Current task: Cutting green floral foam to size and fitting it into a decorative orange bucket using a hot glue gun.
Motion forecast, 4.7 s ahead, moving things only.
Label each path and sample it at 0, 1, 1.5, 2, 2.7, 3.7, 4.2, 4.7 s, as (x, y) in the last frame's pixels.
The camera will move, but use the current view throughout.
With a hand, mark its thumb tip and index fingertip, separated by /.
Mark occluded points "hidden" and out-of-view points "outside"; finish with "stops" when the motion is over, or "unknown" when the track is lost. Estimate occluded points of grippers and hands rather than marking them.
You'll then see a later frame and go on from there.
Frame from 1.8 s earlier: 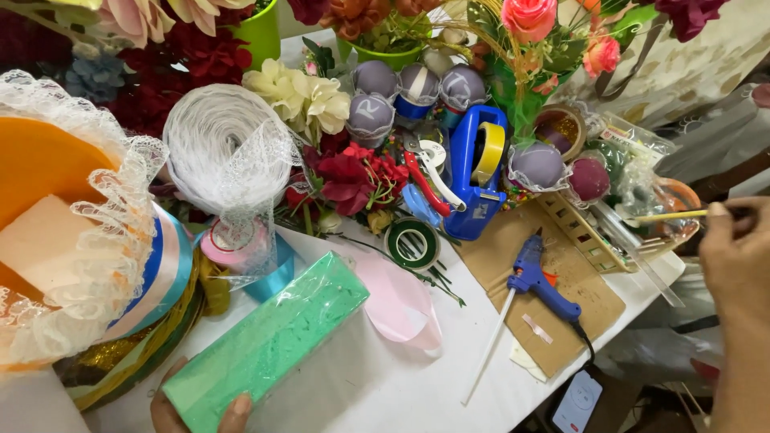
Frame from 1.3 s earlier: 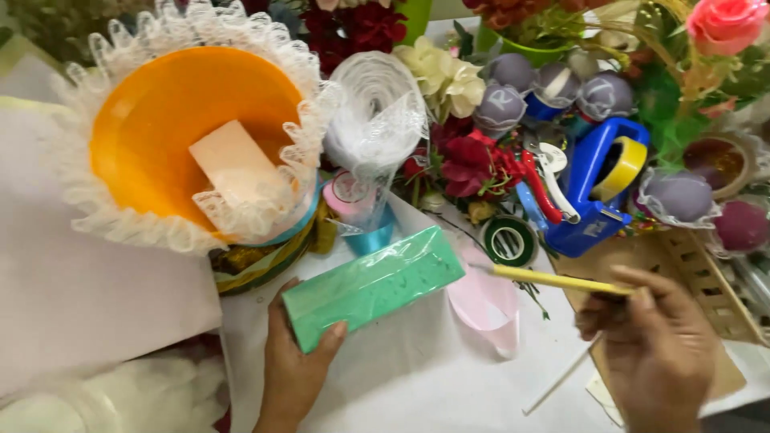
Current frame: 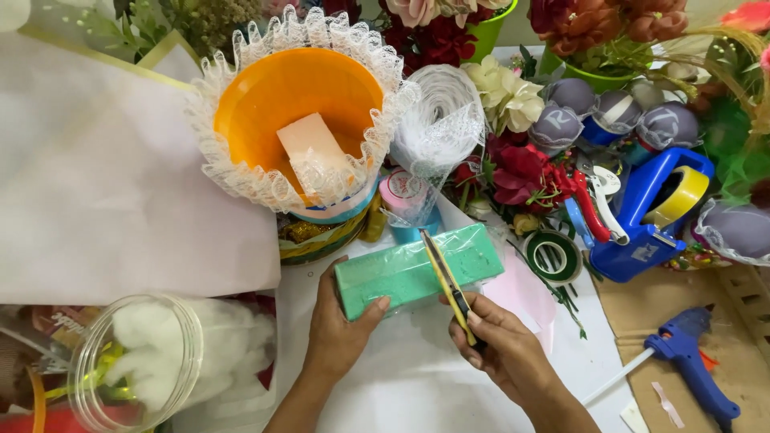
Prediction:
large green floral foam block: (417, 272) (419, 273) (418, 271) (423, 273) (434, 272) (428, 270) stops
yellow utility knife: (454, 292) (484, 317) (477, 324) (475, 325) (455, 334) (449, 328) (445, 324) (444, 322)
left hand: (382, 300)/(346, 259) (382, 301)/(347, 262) (384, 302)/(343, 262) (396, 310)/(343, 264) (411, 327)/(363, 270) (405, 318)/(362, 283) (401, 314)/(355, 269) (401, 311)/(358, 274)
right hand: (468, 316)/(442, 304) (500, 335)/(473, 336) (497, 347)/(478, 351) (498, 353)/(476, 346) (474, 371)/(468, 340) (471, 361)/(462, 331) (469, 358)/(460, 328) (471, 356)/(460, 325)

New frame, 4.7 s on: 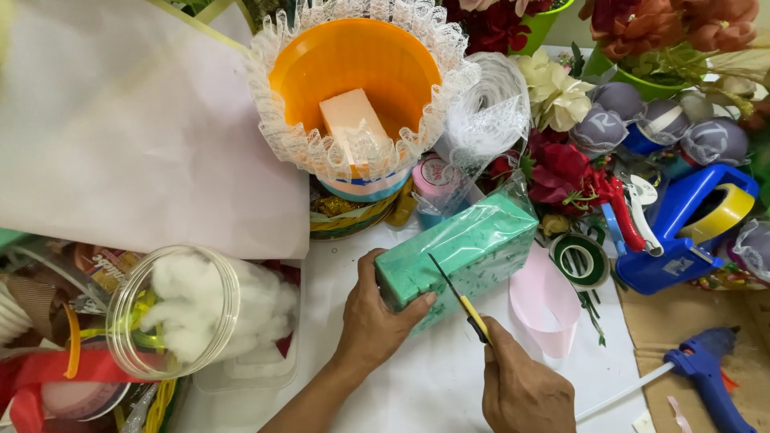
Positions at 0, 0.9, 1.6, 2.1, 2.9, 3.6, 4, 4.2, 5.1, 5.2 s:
yellow utility knife: (472, 313) (469, 309) (468, 305) (471, 310) (470, 310) (467, 313) (479, 322) (474, 319) (487, 333) (483, 330)
clear plastic wrapper: (480, 237) (476, 233) (476, 231) (475, 231) (476, 230) (475, 234) (490, 250) (488, 247) stops
left hand: (432, 296)/(389, 256) (433, 294)/(389, 255) (430, 288)/(388, 253) (428, 280)/(386, 249) (430, 278)/(389, 248) (427, 273)/(387, 249) (444, 315)/(394, 241) (455, 339)/(432, 264) (446, 321)/(412, 249) (445, 321)/(411, 249)
right hand: (496, 349)/(487, 317) (497, 346)/(490, 313) (494, 345)/(487, 314) (498, 349)/(493, 316) (497, 353)/(494, 319) (491, 353)/(487, 322) (507, 356)/(499, 330) (505, 352)/(497, 329) (516, 373)/(512, 337) (513, 369)/(506, 333)

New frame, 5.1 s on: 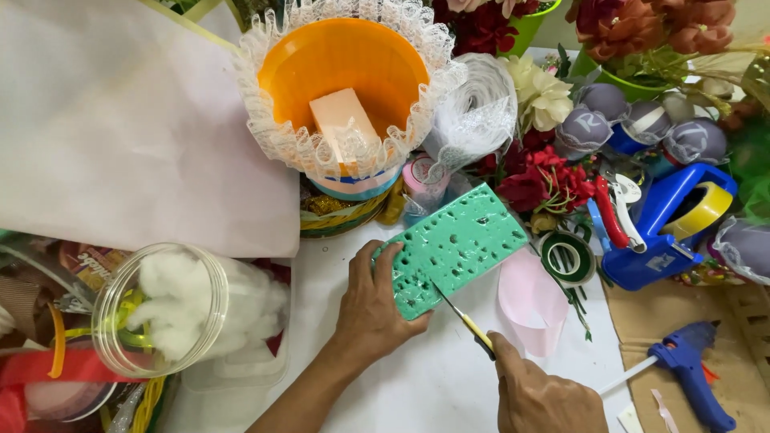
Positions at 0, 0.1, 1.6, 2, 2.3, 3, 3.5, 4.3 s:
large green floral foam block: (455, 248) (454, 250) (451, 247) (463, 274) (461, 275) (442, 245) stops
yellow utility knife: (473, 327) (469, 324) (459, 324) (484, 348) (484, 343) (455, 310) (449, 305) (448, 309)
clear plastic wrapper: (473, 237) (472, 239) (469, 236) (486, 259) (484, 261) (461, 230) stops
left hand: (432, 316)/(398, 245) (432, 316)/(397, 245) (429, 315)/(394, 244) (422, 302)/(398, 261) (411, 293)/(398, 265) (418, 306)/(386, 244) stops
right hand: (501, 367)/(498, 332) (499, 363)/(491, 327) (486, 357)/(477, 324) (519, 384)/(506, 338) (517, 376)/(508, 338) (481, 343)/(474, 308) (474, 340)/(467, 305) (474, 342)/(465, 310)

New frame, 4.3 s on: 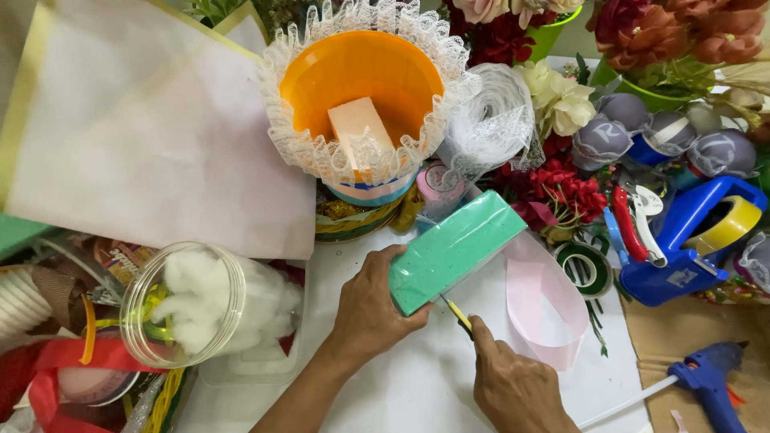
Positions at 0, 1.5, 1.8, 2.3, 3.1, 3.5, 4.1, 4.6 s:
large green floral foam block: (456, 250) (456, 270) (456, 262) (452, 261) (451, 260) (452, 247) (442, 248) (453, 238)
yellow utility knife: (460, 316) (480, 337) (472, 332) (465, 326) (462, 339) (482, 338) (456, 322) (447, 321)
clear plastic wrapper: (475, 236) (475, 254) (475, 247) (470, 245) (469, 245) (469, 228) stops
left hand: (429, 310)/(401, 248) (412, 287)/(386, 249) (437, 333)/(417, 261) (430, 322)/(412, 258) (431, 317)/(410, 251) (396, 276)/(400, 256) (418, 310)/(395, 241) (419, 312)/(395, 243)
right hand: (485, 350)/(477, 317) (509, 371)/(498, 333) (496, 367)/(488, 330) (488, 364)/(481, 326) (489, 369)/(480, 333) (511, 368)/(500, 333) (481, 356)/(473, 320) (473, 353)/(463, 318)

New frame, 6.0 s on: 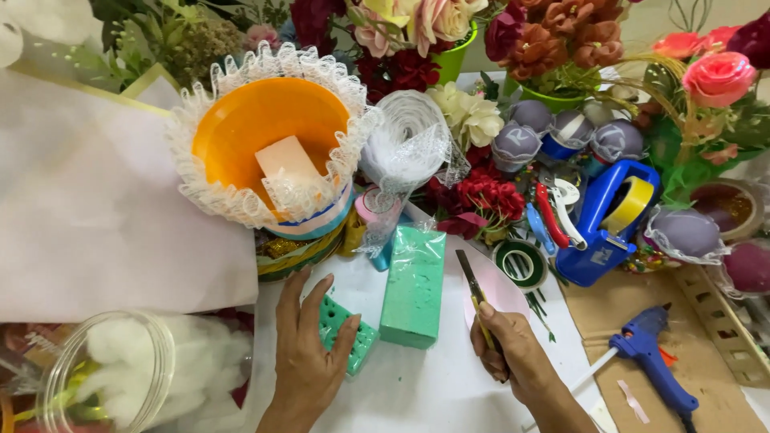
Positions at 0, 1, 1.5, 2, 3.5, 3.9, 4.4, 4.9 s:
large green floral foam block: (414, 289) (418, 278) (417, 279) (410, 285) (401, 266) (409, 270) (424, 275) (429, 277)
small green floral foam piece: (344, 333) (321, 319) (321, 319) (336, 331) (275, 313) stops
clear plastic wrapper: (416, 263) (420, 252) (418, 255) (413, 264) (415, 248) (428, 257) (446, 253) (468, 244)
left hand: (353, 317)/(331, 280) (432, 340)/(420, 292) (431, 342)/(421, 296) (369, 381)/(320, 289) (365, 292)/(338, 241) (387, 300)/(353, 254) (400, 303)/(370, 259) (399, 300)/(374, 258)

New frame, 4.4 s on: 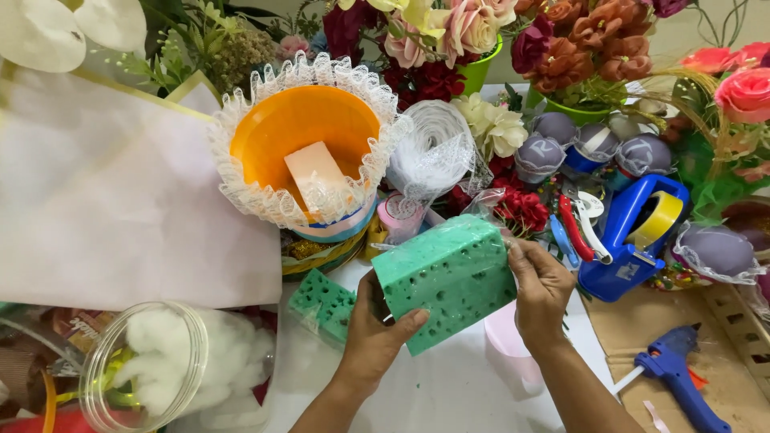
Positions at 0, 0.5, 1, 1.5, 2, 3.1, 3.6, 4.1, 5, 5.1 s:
large green floral foam block: (446, 283) (452, 285) (416, 273) (421, 276) (492, 391) (641, 290) (624, 271) (590, 232) (469, 293) (466, 283)
orange bucket with lace trim: (307, 152) (307, 152) (307, 152) (307, 152) (307, 152) (315, 144) (471, 291) (460, 303) (458, 330) (452, 330)
clear plastic wrapper: (469, 262) (491, 254) (585, 239) hidden hidden hidden hidden hidden hidden hidden
left hand: (424, 309)/(395, 265) (425, 306)/(399, 264) (385, 296)/(363, 256) (399, 307)/(367, 259) outside/(435, 327) (322, 195)/(333, 188) (431, 344)/(434, 354) (468, 413)/(438, 375) (443, 418)/(414, 359) (446, 419)/(415, 359)
right hand: (513, 248)/(504, 240) (536, 236)/(530, 250) (655, 217)/(655, 226) unknown

